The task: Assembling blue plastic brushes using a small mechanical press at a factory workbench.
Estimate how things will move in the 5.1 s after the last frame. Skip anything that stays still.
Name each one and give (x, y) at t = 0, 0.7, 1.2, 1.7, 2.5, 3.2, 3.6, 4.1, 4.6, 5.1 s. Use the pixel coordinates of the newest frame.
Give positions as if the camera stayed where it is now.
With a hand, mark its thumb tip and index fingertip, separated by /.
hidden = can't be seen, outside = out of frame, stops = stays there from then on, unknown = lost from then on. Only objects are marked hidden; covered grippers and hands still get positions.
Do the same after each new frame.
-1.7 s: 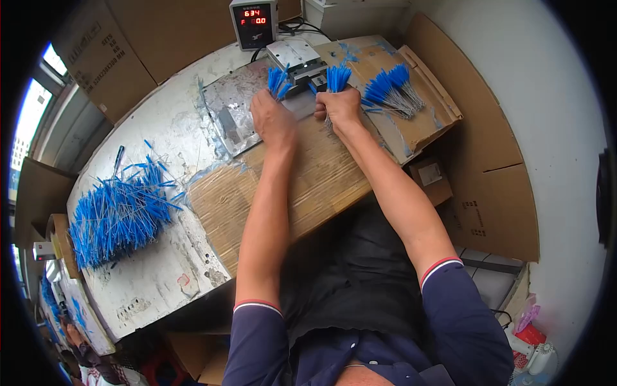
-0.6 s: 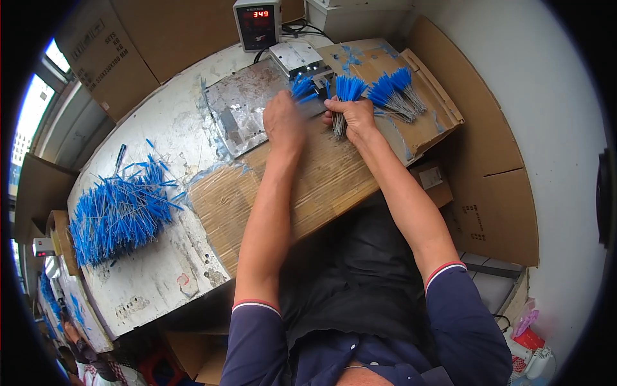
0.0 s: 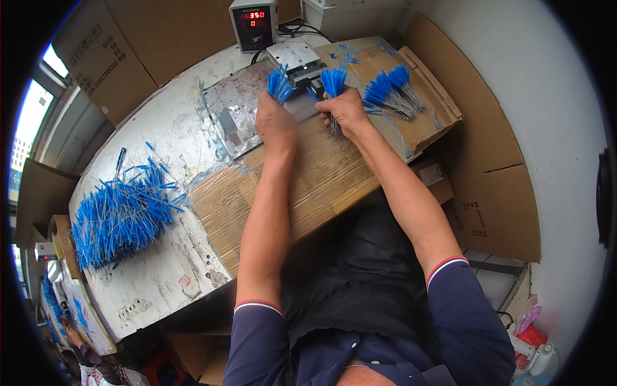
bunch of blue wire brushes: (279, 89) (280, 88) (293, 90) (298, 92) (284, 86) (275, 86) (283, 86) (292, 88) (298, 94) (279, 89)
left hand: (276, 102)/(274, 99) (273, 102)/(270, 95) (284, 104)/(280, 96) (287, 103)/(285, 96) (282, 98)/(279, 91) (276, 100)/(268, 92) (279, 99)/(273, 91) (286, 102)/(281, 93) (287, 105)/(288, 97) (273, 103)/(271, 95)

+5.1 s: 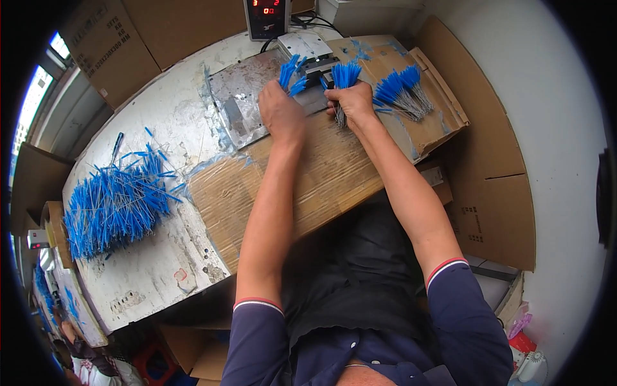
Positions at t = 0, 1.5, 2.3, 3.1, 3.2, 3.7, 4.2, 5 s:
bunch of blue wire brushes: (290, 80) (298, 80) (302, 80) (309, 85) (310, 86) (294, 79) (300, 81) (309, 86)
left hand: (283, 94)/(281, 85) (291, 95)/(287, 87) (293, 91)/(288, 82) (299, 96)/(296, 87) (299, 96)/(297, 88) (286, 93)/(284, 87) (290, 93)/(289, 85) (297, 96)/(296, 88)

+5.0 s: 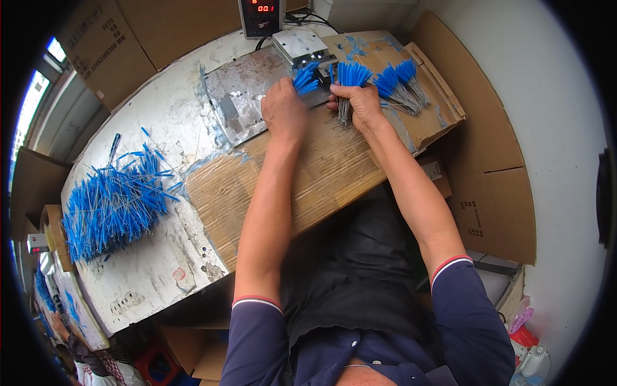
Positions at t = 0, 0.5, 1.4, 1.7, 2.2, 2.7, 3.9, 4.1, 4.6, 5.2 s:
bunch of blue wire brushes: (303, 82) (283, 73) (297, 77) (299, 78) (292, 75) (305, 87) (307, 81) (303, 81) (307, 82) (286, 77)
bunch of blue wire brushes: (349, 86) (340, 81) (350, 87) (341, 88) (330, 89) (331, 96) (347, 85) (348, 89) (354, 92) (343, 85)
left hand: (292, 92)/(290, 85) (276, 89)/(275, 79) (287, 90)/(286, 82) (289, 91)/(286, 84) (286, 89)/(284, 82) (297, 99)/(291, 93) (294, 92)/(292, 84) (295, 93)/(293, 85) (295, 93)/(295, 86) (281, 90)/(277, 82)
right hand: (331, 86)/(335, 84) (323, 89)/(331, 87) (332, 83)/(334, 82) (321, 89)/(325, 89) (315, 98)/(328, 92) (328, 107)/(334, 100) (326, 90)/(332, 92) (330, 88)/(335, 88) (336, 90)/(340, 91) (324, 91)/(332, 94)

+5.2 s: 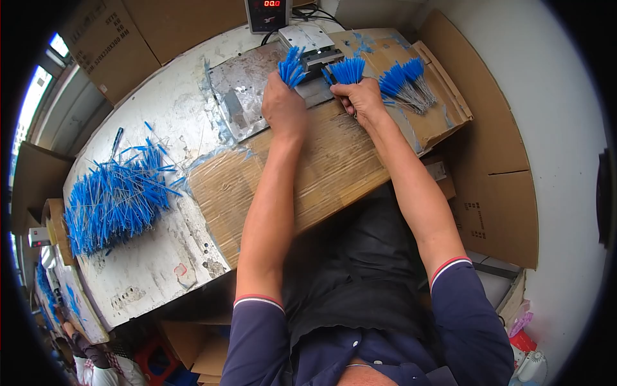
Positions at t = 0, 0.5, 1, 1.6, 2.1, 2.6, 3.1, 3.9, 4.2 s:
bunch of blue wire brushes: (291, 72) (297, 71) (304, 74) (301, 75) (297, 71) (305, 75) stops
left hand: (287, 86)/(283, 78) (289, 83)/(285, 73) (295, 88)/(292, 78) (293, 89)/(293, 84) (289, 84)/(286, 73) (294, 87)/(294, 80) (298, 89)/(298, 84) (293, 85)/(293, 78) (296, 84)/(295, 78)
right hand: (330, 87)/(338, 90) (328, 85)/(336, 89) (338, 83)/(342, 83) (330, 93)/(335, 94) (327, 85)/(333, 86) (336, 82)/(338, 83) (334, 89)/(339, 88) (328, 81)/(333, 83) (332, 75)/(333, 76)

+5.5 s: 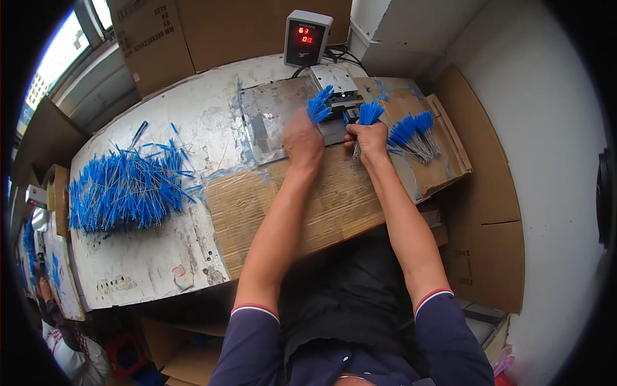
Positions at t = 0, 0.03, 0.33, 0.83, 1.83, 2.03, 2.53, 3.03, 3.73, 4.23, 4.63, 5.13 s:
bunch of blue wire brushes: (318, 108) (319, 109) (330, 112) (334, 117) (332, 112) (330, 111) (319, 107) (326, 109) (335, 119) (320, 109) (318, 109) (327, 113)
bunch of blue wire brushes: (365, 124) (366, 124) (364, 124) (368, 131) (356, 135) (359, 137) (361, 125) (364, 124) (368, 132) (365, 123) stops
left hand: (310, 119)/(311, 114) (310, 120)/(310, 114) (316, 124)/(317, 116) (318, 126)/(321, 121) (323, 124)/(325, 115) (322, 122)/(321, 114) (314, 119)/(311, 112) (316, 119)/(317, 113) (320, 128)/(323, 121) (311, 122)/(310, 114) (309, 120)/(308, 109) (316, 125)/(317, 118)
right hand: (347, 126)/(353, 125) (347, 125)/(353, 124) (348, 122)/(351, 123) (352, 127)/(356, 125) (342, 138)/(341, 134) (342, 139)/(344, 135) (352, 125)/(355, 122) (349, 123)/(351, 121) (351, 133)/(354, 133) (348, 127)/(349, 128) (347, 126)/(346, 128) (350, 125)/(351, 124)

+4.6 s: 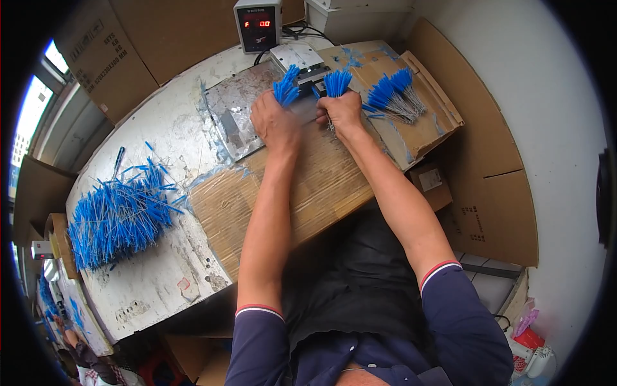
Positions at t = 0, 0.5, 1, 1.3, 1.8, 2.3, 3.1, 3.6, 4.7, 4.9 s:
bunch of blue wire brushes: (285, 91) (297, 93) (300, 94) (301, 93) (290, 89) (299, 91) (301, 91) (297, 90) (288, 87) (278, 86)
bunch of blue wire brushes: (336, 95) (337, 98) (345, 102) (345, 104) (336, 94) (338, 95) (341, 107) (340, 105) (339, 103) (335, 98)
left hand: (279, 104)/(275, 93) (288, 107)/(287, 99) (289, 108)/(289, 99) (287, 107)/(288, 101) (282, 103)/(280, 97) (287, 106)/(287, 98) (289, 105)/(289, 101) (288, 103)/(288, 99) (289, 98)/(281, 93) (283, 96)/(274, 94)

